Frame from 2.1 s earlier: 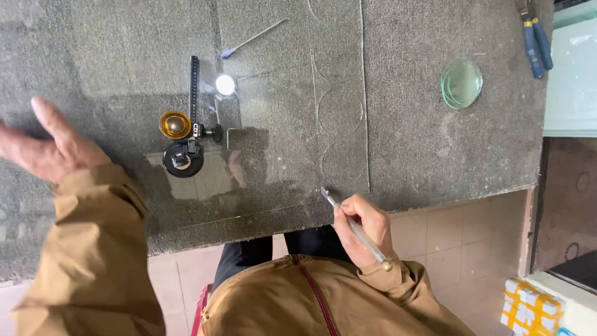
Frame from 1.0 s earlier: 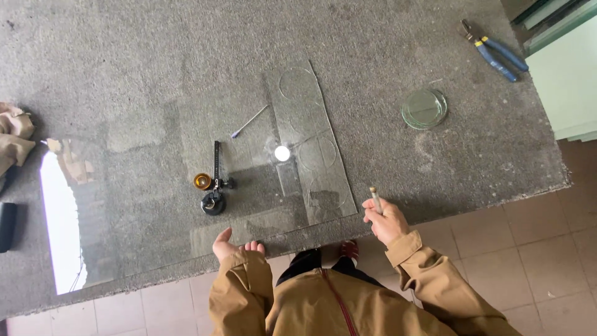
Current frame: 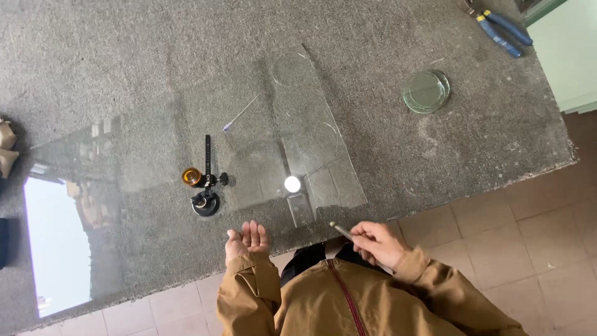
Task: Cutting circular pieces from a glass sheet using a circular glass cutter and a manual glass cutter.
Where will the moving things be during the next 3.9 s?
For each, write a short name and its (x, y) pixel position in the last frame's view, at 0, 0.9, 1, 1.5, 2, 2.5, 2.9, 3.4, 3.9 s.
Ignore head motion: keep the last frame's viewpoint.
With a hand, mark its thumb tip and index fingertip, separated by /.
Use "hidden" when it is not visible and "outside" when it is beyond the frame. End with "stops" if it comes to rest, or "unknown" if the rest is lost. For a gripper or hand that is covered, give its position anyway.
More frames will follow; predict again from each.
pen-style glass cutter with brass end: (359, 245) (355, 231) (360, 237) (343, 217) (343, 216) (345, 215) (345, 214) (431, 206) (431, 138)
large clear glass sheet: (198, 179) (196, 180) (196, 182) (199, 183) (198, 184) (197, 186) (197, 186) (196, 192) (197, 181)
left hand: (229, 230)/(244, 227) (226, 232)/(238, 232) (225, 232)/(236, 232) (221, 234)/(241, 227) (221, 233)/(239, 231) (223, 233)/(240, 232) (220, 235)/(239, 231) (220, 238)/(239, 227) (220, 245)/(239, 232)
right hand: (355, 239)/(352, 240) (339, 237)/(345, 242) (339, 238)/(342, 243) (324, 205)/(326, 225) (324, 207)/(325, 226) (330, 202)/(327, 222) (330, 204)/(329, 222) (424, 195)/(416, 192) (434, 147)/(411, 125)

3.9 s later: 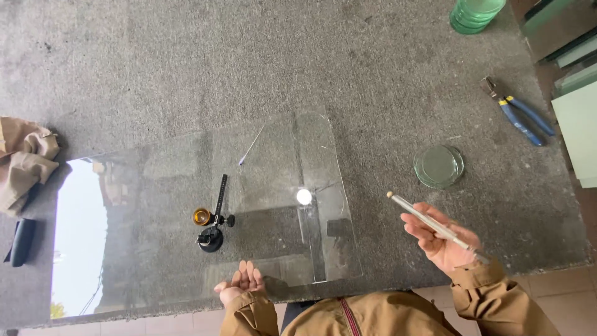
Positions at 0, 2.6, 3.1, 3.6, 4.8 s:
pen-style glass cutter with brass end: (435, 225) (319, 139) (312, 111) (327, 113) (376, 162)
large clear glass sheet: (207, 215) hidden hidden (214, 210) (184, 207)
right hand: (436, 234)/(416, 207) (338, 127)/(330, 133) (332, 102)/(318, 111) (339, 102)/(329, 107) (357, 165)/(367, 173)

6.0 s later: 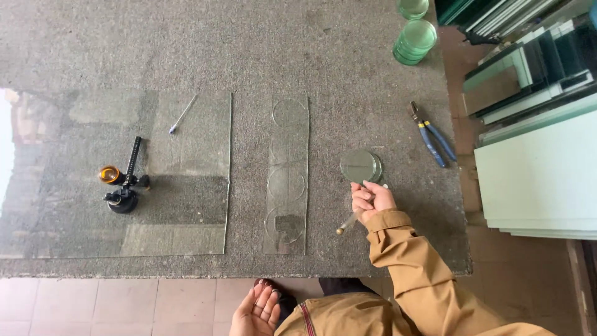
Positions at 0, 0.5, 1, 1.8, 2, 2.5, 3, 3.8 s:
pen-style glass cutter with brass end: (360, 211) (372, 190) (368, 210) (332, 218) (319, 225) (316, 250) (314, 258) (284, 260)
glass strip scored with circles: (287, 175) (287, 175) (290, 178) (285, 209) (282, 208) (283, 212) (285, 212) (281, 219)
left hand: (254, 290)/(262, 285) (273, 263)/(272, 264) (281, 247)/(276, 259) (272, 283)/(272, 289) (276, 277)/(279, 282) (277, 277)/(279, 279) (278, 276)/(280, 277) (280, 281)/(282, 282)
right hand: (363, 184)/(355, 186) (370, 165)/(360, 167) (369, 207)/(357, 195) (318, 231)/(315, 228) (305, 243)/(304, 238) (298, 258)/(299, 255) (292, 263)/(304, 262) (267, 267)/(275, 267)

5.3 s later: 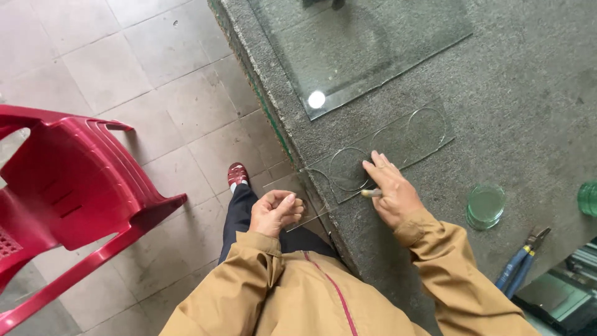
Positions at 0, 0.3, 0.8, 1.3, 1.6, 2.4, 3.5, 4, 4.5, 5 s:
pen-style glass cutter with brass end: (375, 193) (467, 274) (426, 316) (407, 301) (402, 298) outside outside outside outside outside
glass strip scored with circles: (382, 151) (392, 144) stops
round clear glass piece: (298, 198) (356, 218) (387, 224) (390, 230) (387, 228) (382, 235) (521, 329) outside outside (436, 257)
left hand: (295, 197)/(294, 196) (347, 212)/(347, 209) (380, 234)/(366, 223) (390, 224)/(397, 203) (388, 225)/(396, 203) (385, 227)/(389, 212) (525, 329)/(520, 327) outside outside (451, 252)/(442, 248)
right hand: (383, 196)/(366, 164) (456, 244)/(438, 251) (425, 296)/(429, 298) (409, 279)/(410, 283) (406, 273)/(407, 280) (410, 311)/(407, 310) outside outside outside outside

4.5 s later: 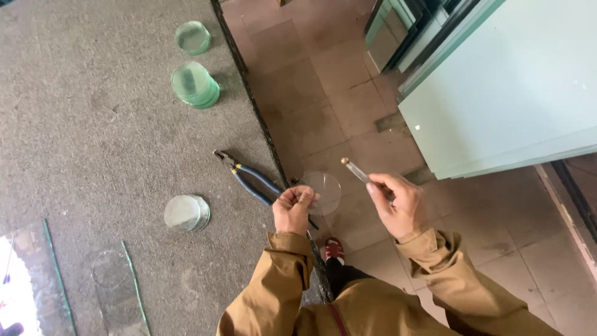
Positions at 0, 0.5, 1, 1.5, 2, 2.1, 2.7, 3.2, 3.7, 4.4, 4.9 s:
pen-style glass cutter with brass end: (368, 182) (347, 217) (295, 256) (117, 247) (117, 231) (121, 245) outside outside outside outside outside
glass strip scored with circles: (118, 291) (118, 291) (118, 291) (118, 291) (155, 286) (148, 308) (153, 314) (151, 318) (144, 327) (147, 335) outside
round clear glass piece: (319, 193) (235, 262) (225, 251) stops
left hand: (309, 188)/(309, 190) (226, 254)/(227, 255) (171, 327)/(163, 328) outside outside outside outside outside outside outside outside
right hand: (366, 187)/(366, 179) (353, 224)/(352, 223) (282, 269)/(287, 283) (128, 264)/(125, 257) (130, 243)/(131, 234) (132, 255)/(131, 245) outside outside outside outside outside

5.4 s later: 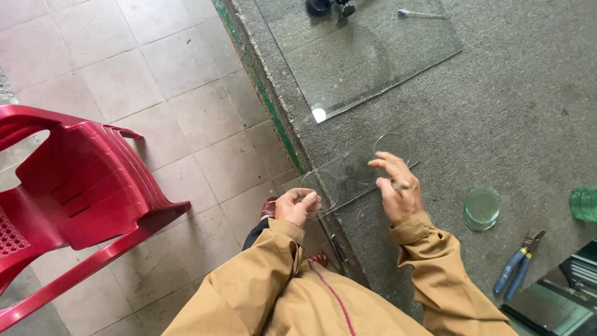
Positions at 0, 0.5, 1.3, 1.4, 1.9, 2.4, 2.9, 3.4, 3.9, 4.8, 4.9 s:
pen-style glass cutter with brass end: (399, 186) (373, 188) outside outside outside outside outside outside outside (407, 135) (398, 139)
glass strip scored with circles: (350, 175) (367, 171) (394, 163) (394, 163) (394, 163) (394, 163) (394, 163) (394, 163) (394, 163) (357, 167) (350, 172)
round clear glass piece: hidden (303, 197) (470, 317) outside outside outside outside outside (463, 256) hidden hidden
left hand: (315, 192)/(312, 192) (308, 197)/(305, 196) (465, 309)/(461, 292) (470, 292)/(461, 280) outside outside outside outside (458, 249)/(458, 232) (313, 194)/(302, 194) (319, 186)/(307, 187)
right hand: (380, 178)/(370, 165) (380, 191)/(374, 163) (490, 333)/(481, 332) outside outside outside outside outside outside (395, 151)/(401, 148) (388, 155)/(395, 153)

